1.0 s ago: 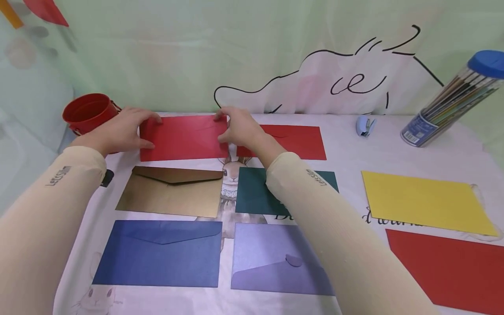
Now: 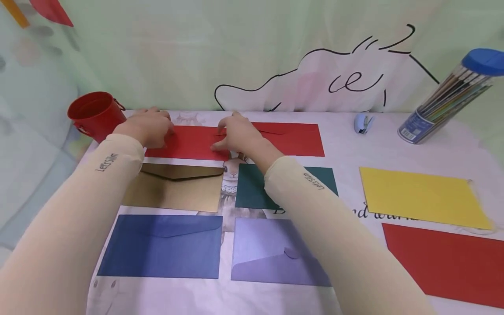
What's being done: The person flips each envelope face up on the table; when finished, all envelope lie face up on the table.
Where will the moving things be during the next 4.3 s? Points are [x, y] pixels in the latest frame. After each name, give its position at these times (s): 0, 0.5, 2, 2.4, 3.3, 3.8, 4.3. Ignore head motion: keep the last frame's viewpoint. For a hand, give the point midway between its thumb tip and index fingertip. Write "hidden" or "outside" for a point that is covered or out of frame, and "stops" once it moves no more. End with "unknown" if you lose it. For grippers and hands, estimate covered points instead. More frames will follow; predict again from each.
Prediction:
large red envelope: [461, 264] [461, 264] [461, 272] [463, 274] outside [502, 259] [469, 262]
left hand: [181, 141] [261, 155] [427, 275] [430, 273] [465, 258] [451, 249] [424, 255]
right hand: [229, 142] [311, 179] [503, 280] outside unknown

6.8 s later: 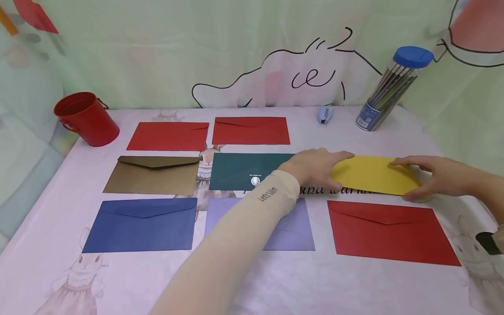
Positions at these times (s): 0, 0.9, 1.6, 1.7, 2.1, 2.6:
yellow envelope: [373, 175] [378, 165] [382, 163] [381, 161] [373, 163] hidden
left hand: [360, 172] [364, 162] [358, 157] [356, 156] [347, 159] unknown
right hand: [406, 183] [418, 158] [423, 154] [425, 151] [413, 153] unknown

